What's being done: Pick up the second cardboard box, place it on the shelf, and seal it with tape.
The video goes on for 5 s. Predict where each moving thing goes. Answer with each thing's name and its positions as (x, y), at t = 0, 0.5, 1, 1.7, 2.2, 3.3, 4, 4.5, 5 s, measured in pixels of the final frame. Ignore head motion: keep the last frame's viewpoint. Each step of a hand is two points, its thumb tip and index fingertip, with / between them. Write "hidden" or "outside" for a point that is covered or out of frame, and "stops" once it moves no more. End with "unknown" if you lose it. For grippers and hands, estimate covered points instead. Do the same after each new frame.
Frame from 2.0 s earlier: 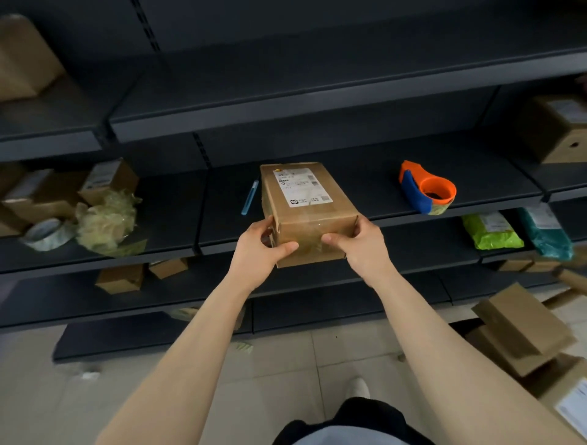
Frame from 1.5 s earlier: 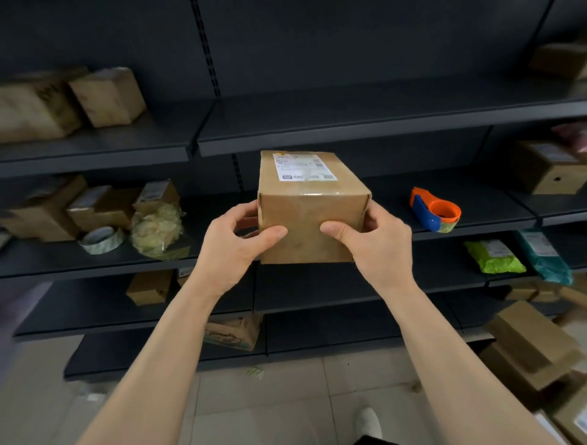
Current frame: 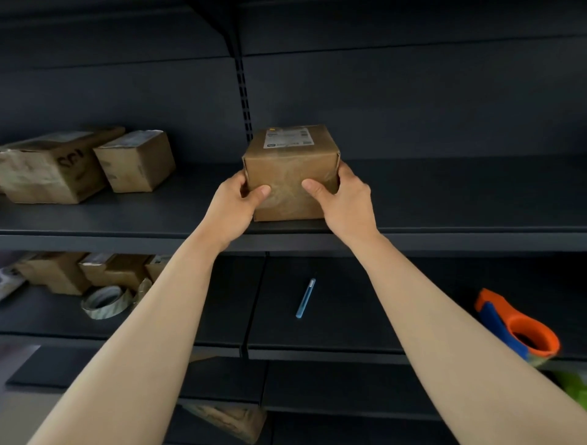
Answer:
larger cardboard box with white label: (292, 173) (279, 178) stops
small brown cardboard box: outside outside outside outside outside outside (565, 385) (373, 318) (371, 310)
left hand: (268, 184)/(268, 172) (269, 168)/(259, 130) (577, 380)/outside outside outside outside (498, 330)/(486, 339) (344, 305)/(339, 309) (343, 293)/(336, 285)
right hand: (304, 179)/(323, 162) (326, 173)/(373, 152) outside unknown

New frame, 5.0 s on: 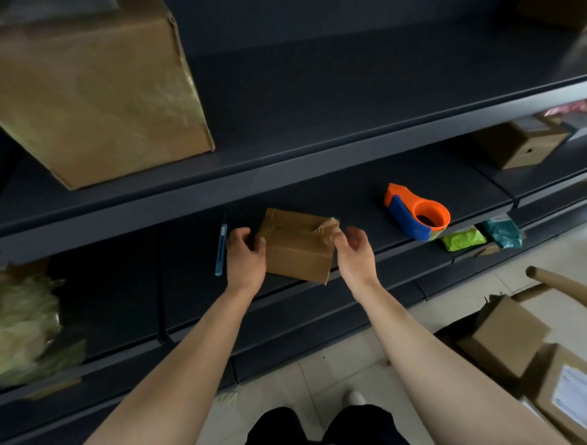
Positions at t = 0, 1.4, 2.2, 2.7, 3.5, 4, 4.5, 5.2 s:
small brown cardboard box: (295, 245) (321, 237) (320, 238) (320, 236) (324, 235) (328, 240) (330, 247) (323, 240)
orange and blue tape dispenser: (416, 213) (416, 213) (416, 213) (416, 213) (410, 205) (385, 234) (377, 244) (376, 297)
left hand: (260, 236)/(250, 228) (319, 246)/(311, 226) (329, 254)/(311, 226) (331, 251)/(309, 223) (336, 252)/(328, 232) (327, 217)/(327, 214) (344, 204)/(349, 215) (332, 222)/(320, 225)
right hand: (337, 225)/(346, 224) (334, 249)/(332, 238) (331, 257)/(331, 235) (329, 246)/(328, 233) (406, 221)/(408, 222) (402, 221)/(395, 247) (381, 240)/(387, 258) (373, 288)/(395, 313)

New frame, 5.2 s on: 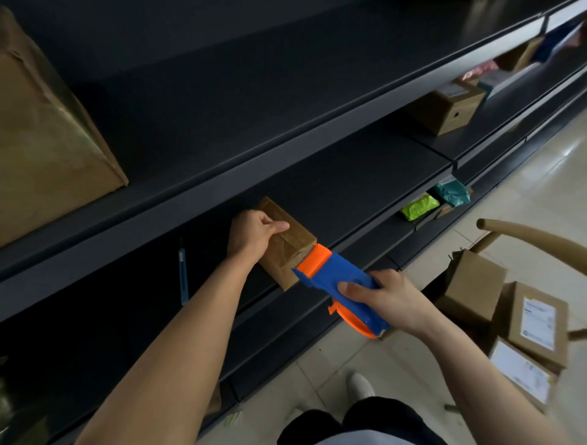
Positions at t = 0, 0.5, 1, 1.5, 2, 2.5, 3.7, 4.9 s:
orange and blue tape dispenser: (342, 289) (338, 291) (333, 286) (355, 296) (334, 287) (364, 295) (378, 295) (388, 309)
left hand: (288, 223)/(276, 229) (291, 227)/(275, 215) (281, 221)/(282, 215) (286, 232)/(285, 221) (309, 248)/(285, 219) (307, 256)/(285, 219) (332, 247)/(337, 267) (298, 228)/(290, 232)
right hand: (337, 281)/(362, 300) (332, 282)/(347, 296) (328, 277)/(344, 292) (352, 298)/(368, 308) (327, 276)/(342, 287) (352, 282)/(374, 296) (391, 309)/(365, 299) (381, 307)/(384, 315)

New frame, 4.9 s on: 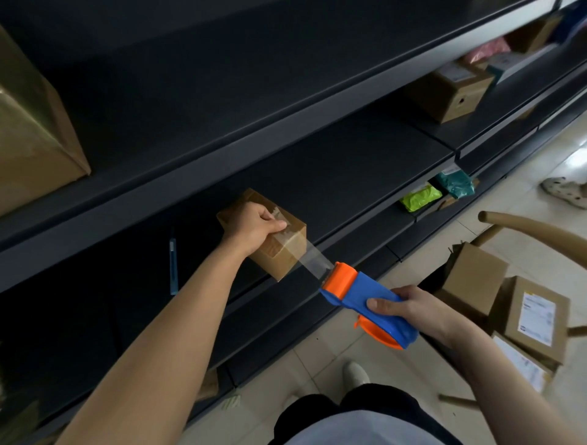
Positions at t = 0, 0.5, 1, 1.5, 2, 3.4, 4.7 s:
small brown cardboard box: (269, 235) (269, 235) (273, 234) (273, 233) (273, 233) (275, 231) (257, 232)
orange and blue tape dispenser: (370, 306) (368, 298) (372, 285) (366, 300) (362, 302) (401, 284) (379, 274)
left hand: (286, 220)/(278, 224) (282, 211)/(275, 216) (274, 209)/(268, 216) (280, 219)/(272, 224) (280, 217)/(272, 220) (305, 201)/(299, 208) (241, 257)/(257, 218)
right hand: (364, 303)/(371, 309) (359, 295)/(370, 304) (370, 281)/(374, 288) (359, 297)/(367, 308) (353, 300)/(361, 311) (386, 279)/(395, 294) (377, 280)/(383, 279)

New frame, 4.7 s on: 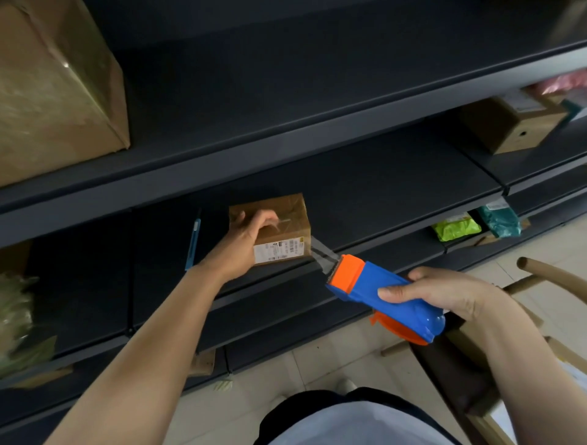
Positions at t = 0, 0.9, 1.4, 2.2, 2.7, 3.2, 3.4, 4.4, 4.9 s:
small brown cardboard box: (271, 229) (257, 228) (264, 231) (265, 231) (268, 227) (288, 232) (300, 236) (290, 225) (288, 220)
orange and blue tape dispenser: (385, 298) (408, 285) (368, 234) (354, 232) (350, 238) (355, 238) (358, 229) (373, 271) (338, 267)
left hand: (254, 250)/(276, 216) (291, 242)/(298, 219) (248, 198)/(249, 203) (238, 210)/(229, 204) (304, 219)/(261, 209) (306, 211)/(288, 227) (297, 201)/(290, 226) (280, 181)/(269, 196) (314, 215)/(274, 188)
right hand: (378, 304)/(389, 304) (395, 288)/(406, 289) (354, 225)/(372, 240) (342, 228)/(358, 235) (337, 231)/(355, 243) (350, 234)/(356, 245) (349, 218)/(363, 238) (361, 260)/(375, 281) (324, 251)/(336, 267)

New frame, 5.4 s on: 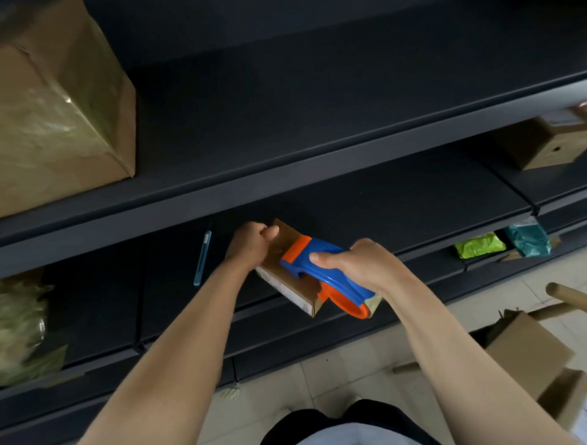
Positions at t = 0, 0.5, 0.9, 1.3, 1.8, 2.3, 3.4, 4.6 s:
small brown cardboard box: (290, 269) (296, 259) (296, 257) (288, 252) (300, 254) (286, 248) (288, 256) (300, 259)
orange and blue tape dispenser: (330, 274) (403, 324) (362, 308) (358, 307) (366, 285) (324, 249) (338, 265) (380, 279)
left hand: (279, 227)/(271, 244) (293, 220)/(274, 234) (313, 233)/(276, 220) (324, 265)/(290, 228) (301, 234)/(292, 253) (284, 204)/(276, 224) (289, 225)/(283, 242) (281, 228)/(277, 244)
right hand: (310, 254)/(342, 271) (376, 309)/(404, 334) (348, 291)/(363, 310) (343, 288)/(363, 306) (350, 272)/(361, 286) (308, 224)/(337, 242) (320, 247)/(349, 265) (355, 272)/(382, 258)

